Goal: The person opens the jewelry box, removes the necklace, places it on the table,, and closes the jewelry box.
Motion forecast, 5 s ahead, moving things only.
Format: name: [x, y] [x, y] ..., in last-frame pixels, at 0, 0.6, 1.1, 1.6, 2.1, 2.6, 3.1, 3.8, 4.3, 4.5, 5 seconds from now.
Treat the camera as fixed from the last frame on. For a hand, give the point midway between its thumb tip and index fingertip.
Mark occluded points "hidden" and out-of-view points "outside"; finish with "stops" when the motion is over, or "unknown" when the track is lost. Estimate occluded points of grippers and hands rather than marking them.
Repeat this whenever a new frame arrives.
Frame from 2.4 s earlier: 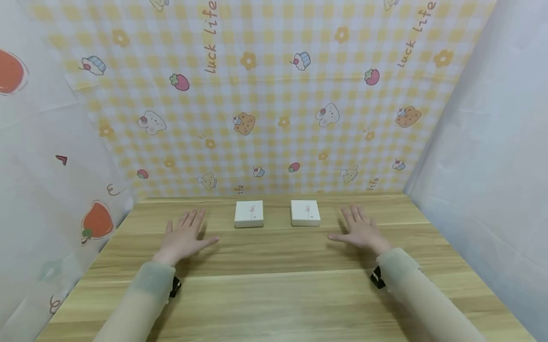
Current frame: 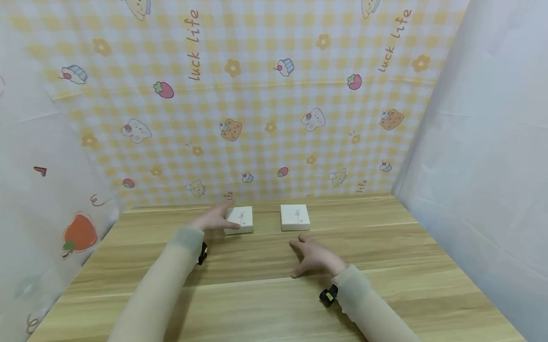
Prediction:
white jewelry box lid: [239, 218] [239, 217] [240, 217] [240, 217] [240, 217] [241, 220] [247, 228] [260, 241] [269, 250] [271, 255] [273, 258]
white jewelry box base: [239, 231] [239, 230] [240, 230] [240, 231] [239, 231] [240, 234] [247, 243] [260, 257] [268, 269] [270, 273] [273, 277]
left hand: [233, 214] [236, 218] [237, 217] [237, 219] [237, 220] [239, 222] [245, 232] [257, 243] [265, 254] [266, 258] [268, 262]
right hand: [287, 259] [287, 256] [265, 230] [245, 217] [244, 219] [246, 222] [252, 230] [267, 244] [276, 255] [278, 259] [281, 261]

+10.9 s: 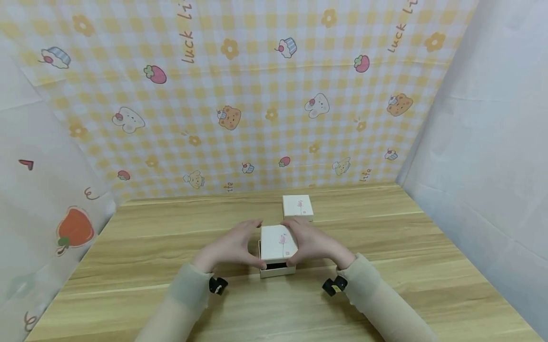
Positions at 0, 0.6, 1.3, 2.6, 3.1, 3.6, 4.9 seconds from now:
white jewelry box lid: [278, 242] [284, 239] [286, 237] [289, 240] [288, 251] stops
white jewelry box base: [277, 270] [278, 266] [277, 265] [244, 263] stops
black foam insert with silver necklace: hidden [276, 261] [275, 259] [244, 254] stops
left hand: [261, 243] [267, 255] [266, 257] [233, 258] [232, 258] [232, 257] [235, 248]
right hand: [281, 244] [285, 240] [287, 239] [291, 242] [291, 251] [293, 253] [271, 245]

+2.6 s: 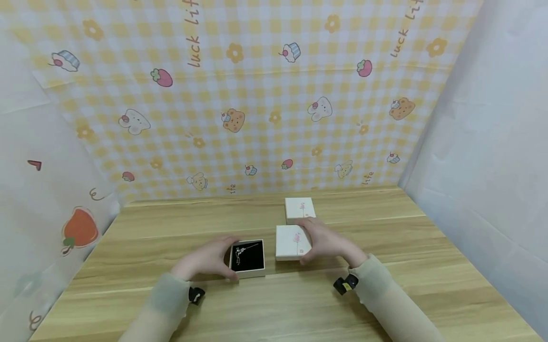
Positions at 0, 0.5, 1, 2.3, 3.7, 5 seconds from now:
white jewelry box lid: [293, 241] [291, 252] [292, 253] [289, 248] stops
right hand: [294, 243] [294, 253] [296, 255] [274, 247] [249, 257] [247, 259]

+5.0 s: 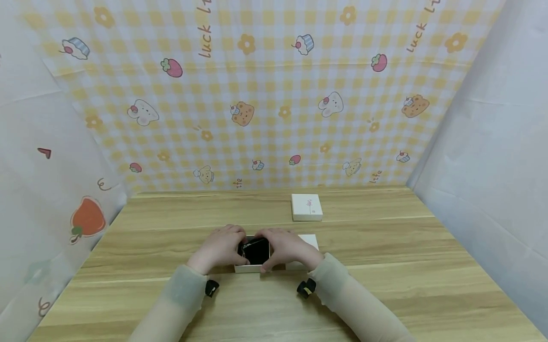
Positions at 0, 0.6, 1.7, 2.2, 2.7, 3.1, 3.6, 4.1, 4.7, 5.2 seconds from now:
left hand: [243, 256] [243, 256] [244, 254] [244, 252] [236, 245] stops
right hand: [253, 255] [254, 253] [256, 254] [256, 254] [256, 254] [255, 251] [257, 245] [257, 247] [260, 244] [261, 242]

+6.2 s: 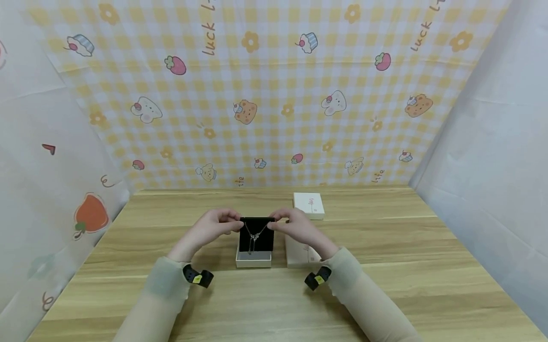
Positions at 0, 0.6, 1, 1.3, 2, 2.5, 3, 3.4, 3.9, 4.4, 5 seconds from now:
left hand: [238, 223] [243, 228] [246, 229] [246, 231] [241, 228] [241, 226] [243, 228] [244, 231] [247, 235] [250, 238] [251, 239]
right hand: [265, 225] [270, 218] [269, 217] [269, 217] [268, 219] [247, 216] [250, 208] [247, 204] [249, 203] stops

